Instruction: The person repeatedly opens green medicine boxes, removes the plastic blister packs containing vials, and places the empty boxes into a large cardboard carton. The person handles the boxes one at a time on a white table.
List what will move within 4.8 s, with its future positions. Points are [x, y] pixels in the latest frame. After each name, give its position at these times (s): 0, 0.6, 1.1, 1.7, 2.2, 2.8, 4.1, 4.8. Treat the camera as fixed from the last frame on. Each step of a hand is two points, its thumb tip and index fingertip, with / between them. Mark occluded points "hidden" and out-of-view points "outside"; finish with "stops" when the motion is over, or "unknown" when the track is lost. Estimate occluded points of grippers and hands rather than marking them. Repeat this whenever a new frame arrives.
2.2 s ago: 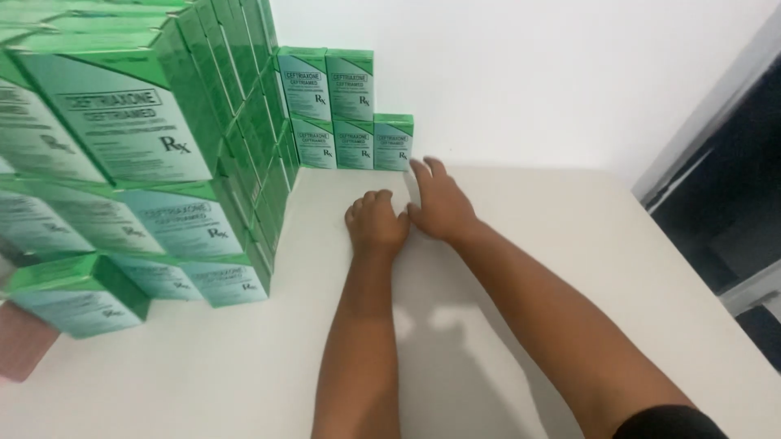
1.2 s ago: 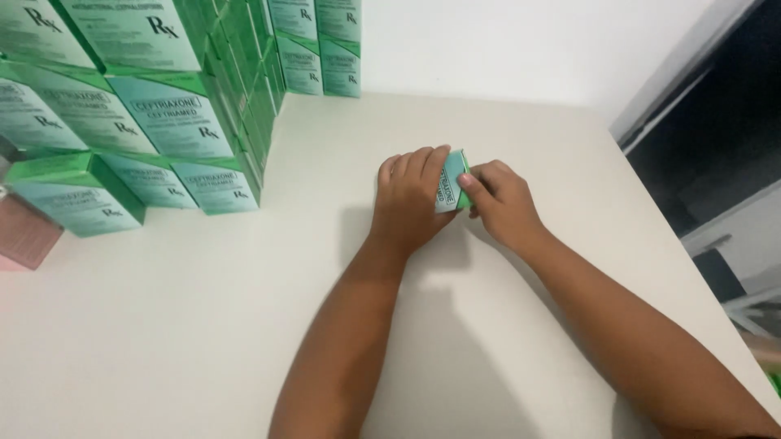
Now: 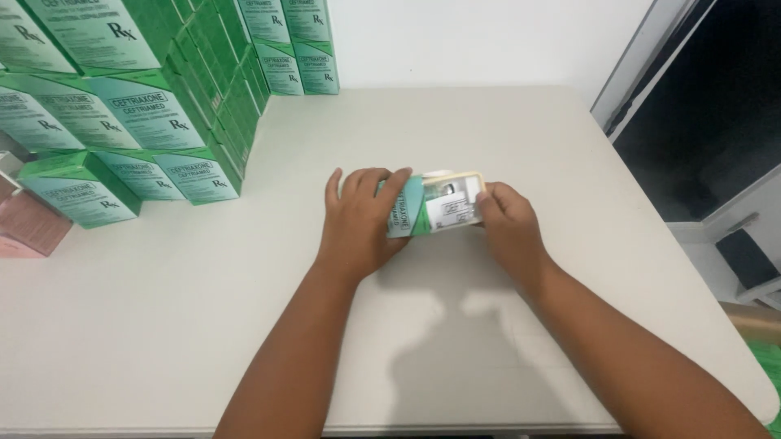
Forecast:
green Ceftriaxone medicine box: [397, 207] [392, 209] [368, 218] stops
white plastic vial tray: [453, 201] [460, 228] [461, 231] [452, 233] [447, 232] [445, 228] [448, 233] [451, 233]
folded white paper leaflet: [453, 210] [468, 230] [455, 246] hidden hidden hidden hidden hidden
dark-capped glass vial: [439, 190] [445, 231] [444, 237] [442, 244] [437, 241] [446, 227] [439, 248] [439, 247]
clear glass diluent ampoule: hidden hidden [474, 239] [464, 241] [461, 242] [458, 243] hidden [467, 241]
left hand: [407, 235]/[406, 173] [404, 248]/[389, 165] [459, 272]/[461, 238] [449, 285]/[442, 187] [448, 275]/[429, 188] [444, 275]/[430, 184] [447, 281]/[432, 195] [448, 284]/[430, 195]
right hand: [482, 194]/[468, 204] [474, 192]/[470, 205] [467, 196]/[465, 205] [460, 199]/[451, 198] [434, 237]/[439, 221] [455, 219]/[446, 207] [440, 237]/[451, 225] [465, 212]/[466, 182]

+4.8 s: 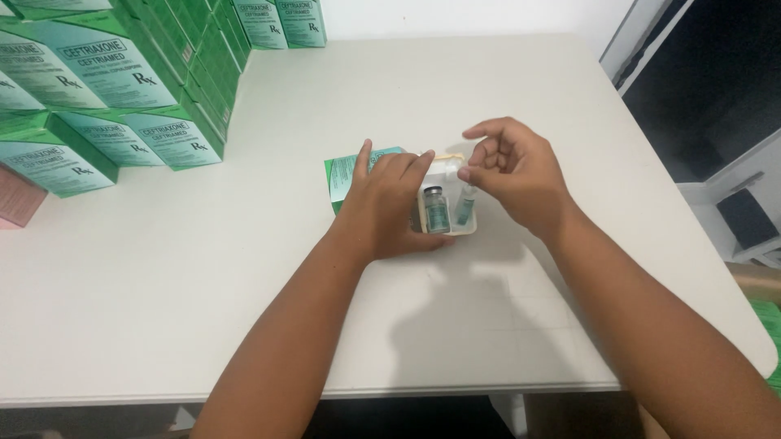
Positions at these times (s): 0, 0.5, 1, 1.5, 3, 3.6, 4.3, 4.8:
green Ceftriaxone medicine box: [354, 178] [354, 178] [354, 178] [354, 178] [400, 194] [403, 195] [402, 185] [409, 190]
white plastic vial tray: [448, 195] [448, 195] [450, 202] [484, 175] [463, 165] [461, 161] [465, 170] [463, 167]
folded white paper leaflet: hidden hidden hidden [403, 216] [448, 176] [444, 172] [450, 181] [446, 180]
dark-capped glass vial: [436, 211] [437, 211] [439, 216] [468, 181] [456, 157] [455, 153] [458, 162] [452, 157]
clear glass diluent ampoule: [465, 204] [467, 200] [461, 213] [490, 187] hidden hidden hidden hidden
left hand: [444, 250]/[427, 155] [444, 249]/[429, 155] [446, 259]/[434, 162] [408, 235]/[398, 213] [419, 205]/[411, 167] [423, 226]/[407, 160] [423, 215]/[416, 158] [428, 221]/[428, 151]
right hand: [463, 172]/[465, 139] [475, 164]/[476, 119] [459, 178]/[463, 125] [494, 158]/[496, 155] [460, 168]/[471, 148] [457, 166]/[474, 141] [463, 172]/[472, 151] [457, 173]/[466, 151]

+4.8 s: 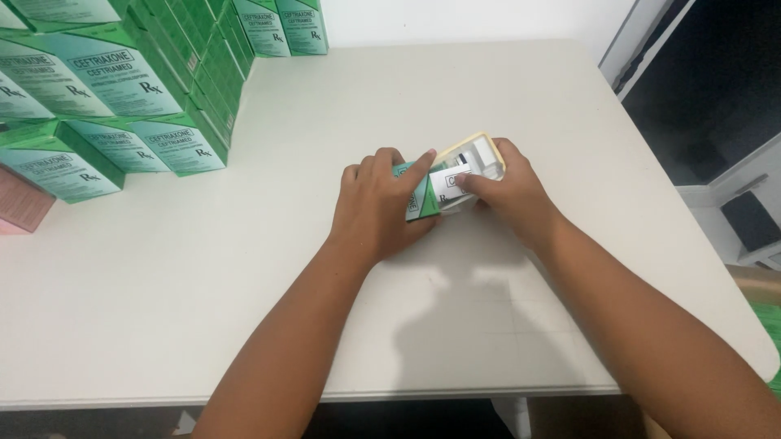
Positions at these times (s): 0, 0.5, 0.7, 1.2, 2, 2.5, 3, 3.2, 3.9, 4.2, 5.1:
green Ceftriaxone medicine box: [412, 194] [415, 186] [417, 185] [418, 185] [423, 190] [424, 193] [415, 180] [423, 186] [431, 204] [544, 276] outside
left hand: [432, 225]/[431, 156] [441, 219]/[430, 145] [444, 216]/[433, 141] [447, 216]/[436, 138] [440, 217]/[445, 151] [448, 221]/[442, 147] [427, 210]/[414, 157] [451, 210]/[429, 156] [459, 220]/[422, 138] [505, 238]/[509, 199] outside
right hand: [459, 177]/[468, 156] [458, 176]/[468, 149] [462, 173]/[468, 144] [461, 177]/[485, 136] [448, 187]/[458, 160] [446, 194]/[438, 175] [472, 167]/[460, 139] [437, 193]/[430, 160] [434, 183]/[422, 154] [525, 242]/[493, 217] outside

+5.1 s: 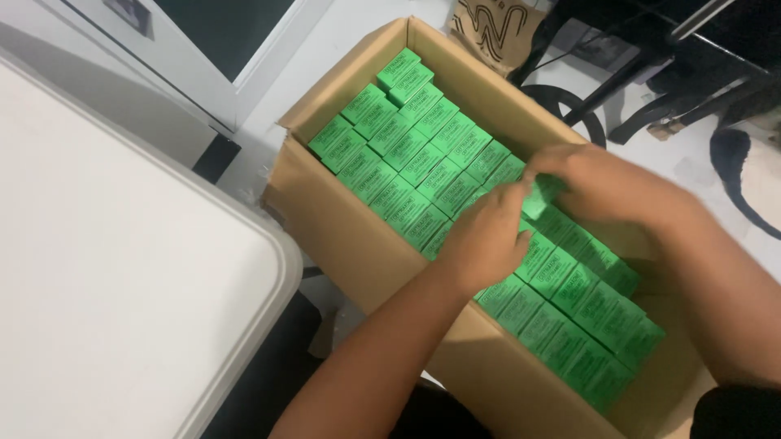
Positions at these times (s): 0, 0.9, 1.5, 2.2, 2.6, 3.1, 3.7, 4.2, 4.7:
left hand: [528, 234]/[527, 189] [37, 267]/[11, 233] outside outside outside outside outside outside outside
right hand: [565, 200]/[527, 182] [85, 243]/[3, 211] outside unknown

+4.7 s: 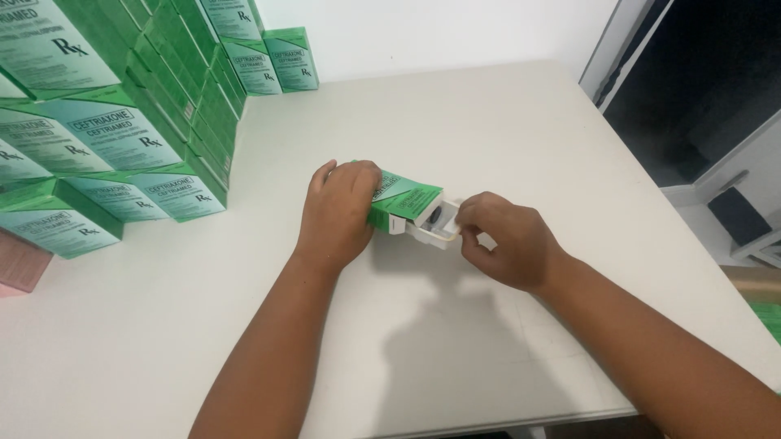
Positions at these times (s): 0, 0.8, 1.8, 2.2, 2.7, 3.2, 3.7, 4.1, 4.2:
green Ceftriaxone medicine box: [398, 201] [391, 180] [347, 197] stops
white plastic vial tray: [437, 222] [409, 250] [452, 241] [446, 240] [451, 249] stops
dark-capped glass vial: [428, 216] hidden [439, 242] [433, 248] [441, 256] [447, 243] [446, 246] [446, 249] [443, 252]
left hand: [367, 207]/[378, 182] [400, 186]/[397, 189] [421, 272]/[435, 212] [446, 281]/[439, 199] [460, 292]/[443, 189] [458, 290]/[448, 221] [461, 293]/[450, 228] [459, 293]/[449, 217] [460, 291]/[445, 201]
right hand: [465, 233]/[463, 224] [444, 274]/[434, 245] [469, 209]/[466, 197] [444, 235]/[434, 225] [434, 254]/[440, 236] [458, 230]/[451, 215] [449, 237]/[440, 220] [442, 232]/[446, 220] [441, 235]/[447, 223]

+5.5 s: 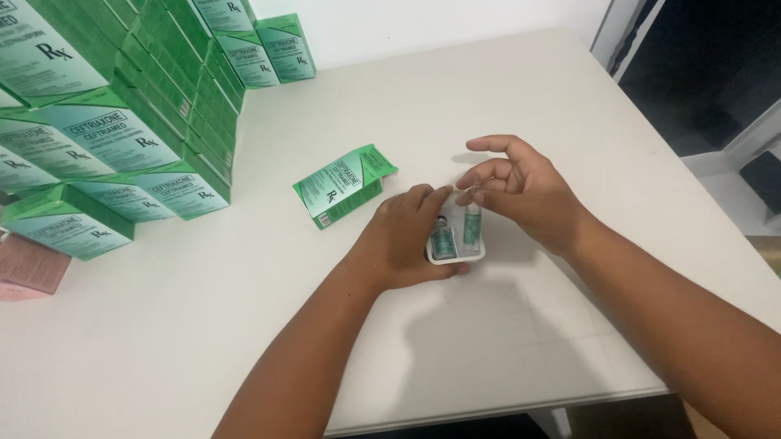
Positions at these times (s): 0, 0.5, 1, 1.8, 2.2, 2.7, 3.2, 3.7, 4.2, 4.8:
green Ceftriaxone medicine box: [342, 185] [342, 185] [342, 185] [342, 185] [342, 185] [342, 179] [382, 202] [401, 199] [401, 204] [410, 205]
white plastic vial tray: [455, 229] [459, 230] [459, 228] [457, 229] [453, 222] [452, 244] [467, 197] [475, 178] [468, 193] [470, 193]
folded white paper leaflet: hidden hidden hidden [384, 268] [437, 228] [449, 256] [459, 207] [462, 187] [456, 203] [455, 205]
dark-capped glass vial: [442, 239] [445, 240] [446, 238] [442, 232] [441, 213] [439, 238] [460, 188] [465, 165] [455, 183] [456, 182]
clear glass diluent ampoule: [471, 226] [472, 233] [470, 234] [463, 244] hidden hidden hidden hidden hidden hidden
left hand: [465, 277]/[445, 190] [468, 275]/[449, 203] [467, 277]/[443, 185] [386, 284]/[386, 255] [448, 239]/[420, 216] [393, 209]/[385, 187] [412, 225]/[371, 187] [421, 193]/[399, 174] [436, 217]/[407, 170] [439, 230]/[412, 173]
right hand: [476, 193]/[470, 150] [479, 207]/[455, 181] [481, 212]/[458, 179] [466, 223]/[466, 196] [461, 218]/[483, 209] [444, 242]/[457, 239] [464, 192]/[476, 193] [473, 172]/[481, 171] [461, 185]/[470, 188] [458, 188]/[470, 184]

